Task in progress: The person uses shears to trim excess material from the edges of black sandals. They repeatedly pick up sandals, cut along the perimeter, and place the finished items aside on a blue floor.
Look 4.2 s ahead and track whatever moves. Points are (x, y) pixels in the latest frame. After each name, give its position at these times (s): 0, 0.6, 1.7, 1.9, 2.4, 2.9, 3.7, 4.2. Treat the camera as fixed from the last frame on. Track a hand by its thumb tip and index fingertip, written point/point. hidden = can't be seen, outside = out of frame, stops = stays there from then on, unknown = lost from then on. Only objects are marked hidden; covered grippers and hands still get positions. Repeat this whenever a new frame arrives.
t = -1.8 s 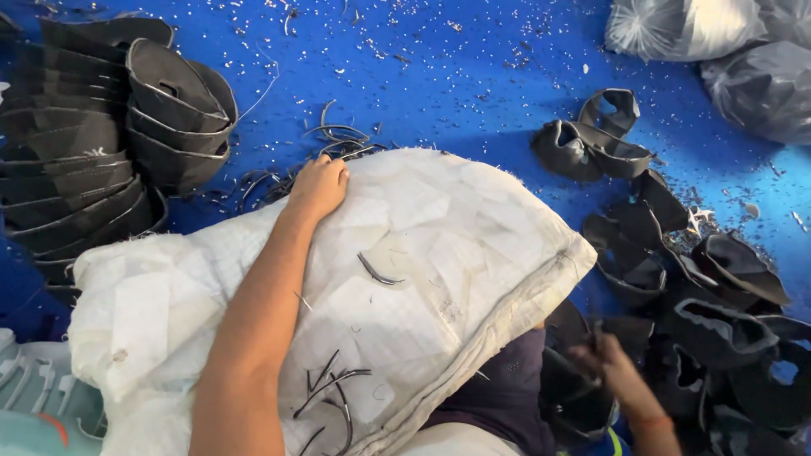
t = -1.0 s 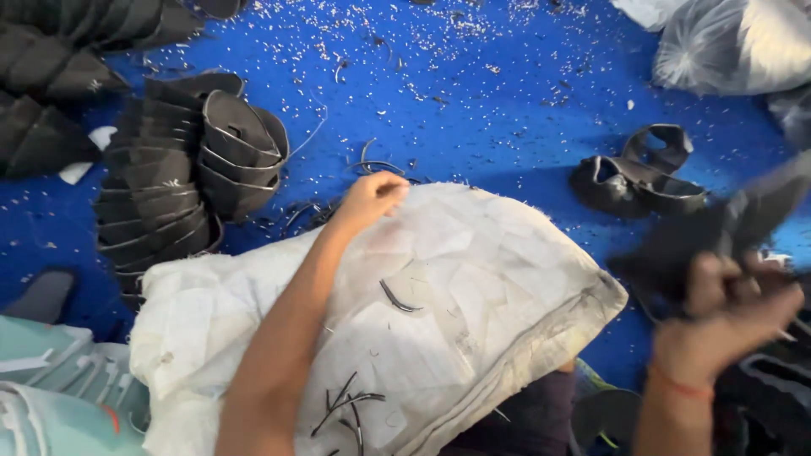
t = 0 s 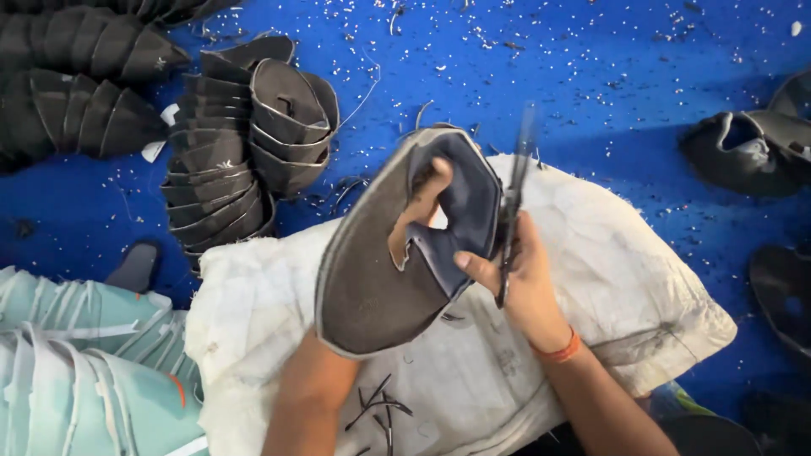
black shoe upper: (405, 247) (412, 247) (245, 180) (309, 114) (416, 136) (344, 94) (506, 55) (442, 130)
black-handled shears: (513, 205) (513, 192) (455, 227) (488, 207) (491, 214) (464, 223) (642, 98) (512, 102)
left hand: (464, 193)/(460, 161) (454, 191)/(461, 152) (357, 124)/(370, 127) (349, 91)/(357, 102) (376, 169)/(363, 139) (371, 173)/(366, 162) (396, 150)/(416, 156) (432, 208)/(430, 191)
right hand: (463, 254)/(487, 214) (481, 224)/(507, 199) (443, 281)/(437, 244) (467, 251)/(467, 232) (467, 255)/(468, 238) (429, 261)/(444, 235) (531, 149)/(584, 125) (463, 160)/(491, 124)

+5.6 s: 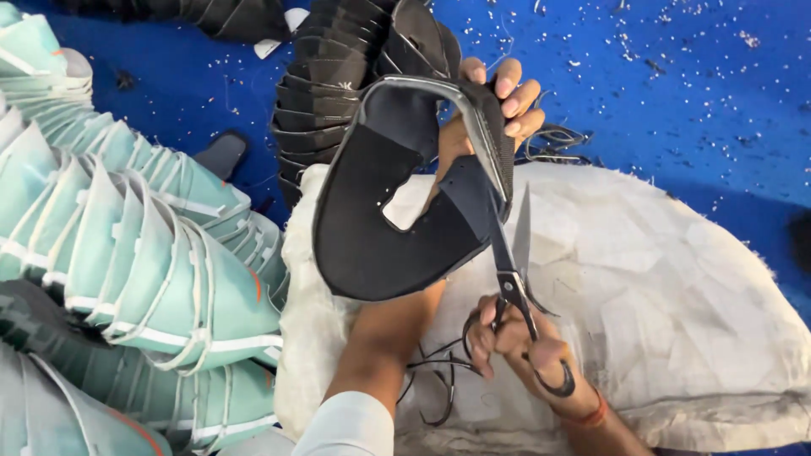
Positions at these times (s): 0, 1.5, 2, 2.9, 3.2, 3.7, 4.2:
black shoe upper: (412, 187) (427, 210) (418, 190) (408, 202) (406, 199) (431, 200) (433, 202)
black-handled shears: (512, 285) (517, 294) (496, 306) (496, 311) (486, 315) (480, 314) (490, 305)
left hand: (480, 122)/(476, 84) (510, 144)/(528, 151) (483, 113)/(497, 113) (444, 97)/(462, 55) (446, 104)/(463, 62) (466, 136)/(493, 87) (482, 130)/(510, 102)
right hand: (565, 347)/(479, 320) (555, 345)/(486, 316) (551, 369)/(463, 338) (562, 352)/(466, 352) (545, 365)/(457, 354) (484, 371)/(462, 336) (491, 359)/(474, 328)

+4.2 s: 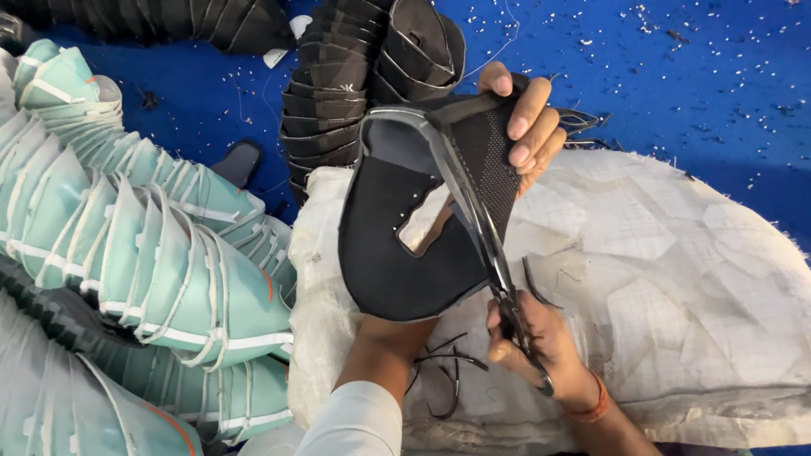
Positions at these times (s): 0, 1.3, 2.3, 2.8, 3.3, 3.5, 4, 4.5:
black shoe upper: (428, 203) (441, 212) (430, 223) (441, 222) (438, 215) (435, 210) (420, 208) (423, 210)
black-handled shears: (507, 301) (528, 302) (539, 301) (533, 304) (534, 298) (544, 295) (528, 301) (539, 303)
left hand: (476, 124)/(502, 91) (503, 140)/(547, 141) (499, 147)/(518, 147) (509, 184)/(537, 185) (521, 180)/(545, 197) (493, 163)/(572, 134) (506, 152)/(521, 181) (531, 209)/(543, 211)
right hand: (506, 358)/(493, 324) (505, 354)/(517, 336) (550, 368)/(520, 336) (510, 358)/(512, 335) (515, 354)/(524, 338) (527, 354)/(529, 338) (564, 365)/(508, 339) (563, 375)/(518, 338)

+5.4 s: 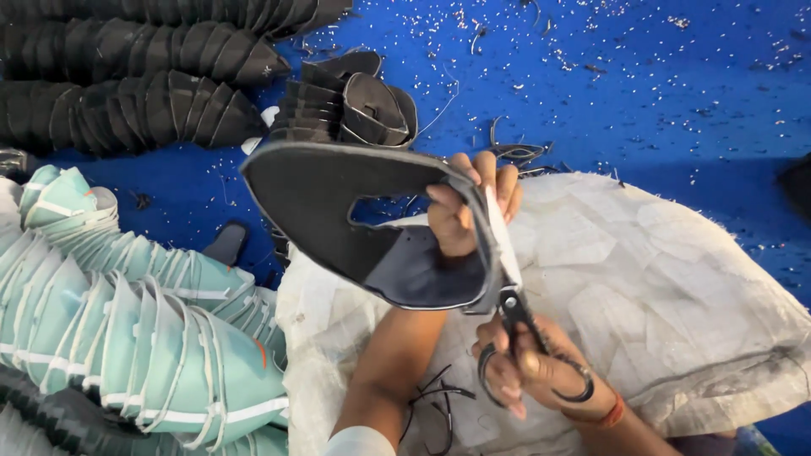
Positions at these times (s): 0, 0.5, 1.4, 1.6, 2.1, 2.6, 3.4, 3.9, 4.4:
black shoe upper: (374, 224) (377, 229) (386, 230) (394, 227) (411, 222) (436, 223) (434, 213) (424, 145) (420, 198)
black-handled shears: (512, 304) (506, 317) (531, 317) (532, 325) (551, 321) (549, 309) (566, 310) (565, 316) (570, 301)
left hand: (427, 193)/(475, 178) (444, 206)/(481, 215) (469, 213)/(506, 219) (476, 213)/(514, 232) (491, 214)/(530, 226) (515, 212)/(548, 235) (517, 201)/(562, 212) (504, 162)/(523, 160) (510, 183)/(518, 147)
right hand: (523, 351)/(504, 346) (553, 371)/(492, 359) (559, 380)/(519, 361) (529, 390)/(523, 367) (596, 386)/(538, 369) (531, 366)/(540, 349) (569, 369)/(556, 350) (558, 391)/(528, 331) (611, 358)/(549, 345)

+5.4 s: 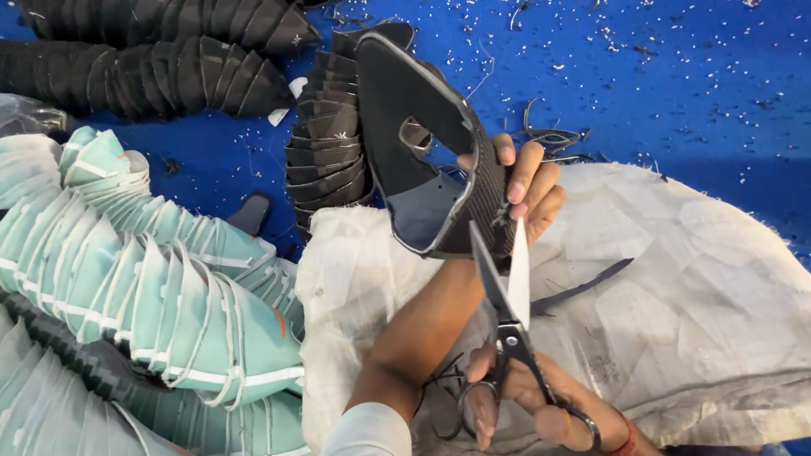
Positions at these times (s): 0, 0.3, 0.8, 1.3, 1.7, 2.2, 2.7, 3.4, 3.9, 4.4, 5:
black shoe upper: (431, 152) (407, 172) (408, 201) (401, 219) (395, 194) (405, 213) (431, 176) (421, 129) (430, 127) (504, 129) (533, 123)
black-handled shears: (512, 339) (513, 322) (532, 313) (534, 320) (524, 341) (528, 329) (575, 309) (542, 321) (544, 310) (629, 308) (657, 298)
left hand: (465, 159)/(507, 166) (481, 180)/(534, 174) (486, 190)/(535, 187) (485, 207)/(536, 206) (460, 190)/(506, 202) (502, 232)/(528, 232) (517, 182)/(557, 178) (500, 132)/(503, 117) (503, 140)/(501, 121) (567, 209)/(597, 192) (588, 198)/(608, 157)
right hand: (554, 417)/(471, 364) (563, 400)/(465, 353) (633, 373)/(499, 362) (593, 364)/(508, 361) (541, 414)/(505, 378) (586, 380)/(504, 367) (567, 383)/(532, 337) (558, 401)/(502, 331) (554, 383)/(505, 322) (698, 388)/(575, 336) (640, 378)/(623, 325)

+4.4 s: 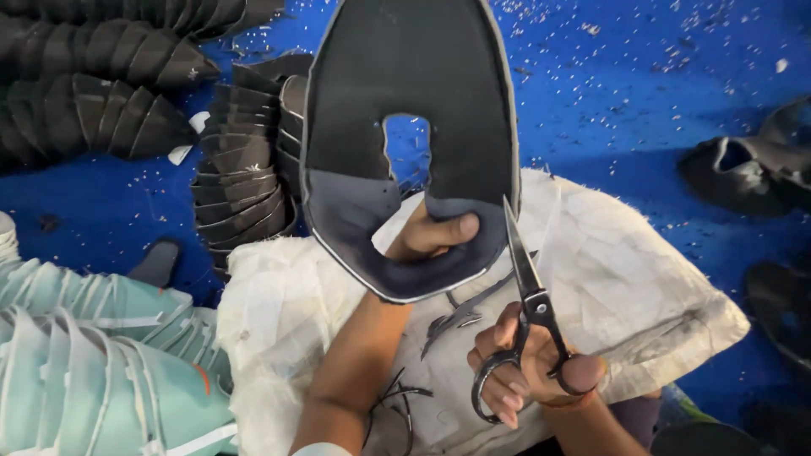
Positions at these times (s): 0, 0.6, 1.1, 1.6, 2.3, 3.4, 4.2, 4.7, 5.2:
black shoe upper: (408, 149) (433, 143) (510, 271) (456, 266) (407, 129) (400, 134) (407, 141) (387, 139) (417, 156)
black-handled shears: (537, 308) (557, 295) (576, 228) (552, 236) (464, 193) (465, 202) (461, 197) (449, 220) (466, 206)
left hand: (474, 222)/(497, 204) (490, 210)/(502, 172) (455, 211)/(475, 184) (415, 197)/(440, 178) (426, 140)/(413, 105) (437, 144)/(405, 104) (432, 148)/(383, 98) (407, 142)/(351, 90) (439, 158)/(401, 103)
right hand: (600, 371)/(495, 343) (554, 370)/(534, 324) (568, 270)/(545, 241) (521, 293)/(512, 253) (453, 231)/(446, 199) (453, 235)/(449, 227) (437, 240)/(443, 229) (434, 262)/(424, 222) (443, 253)/(439, 217)

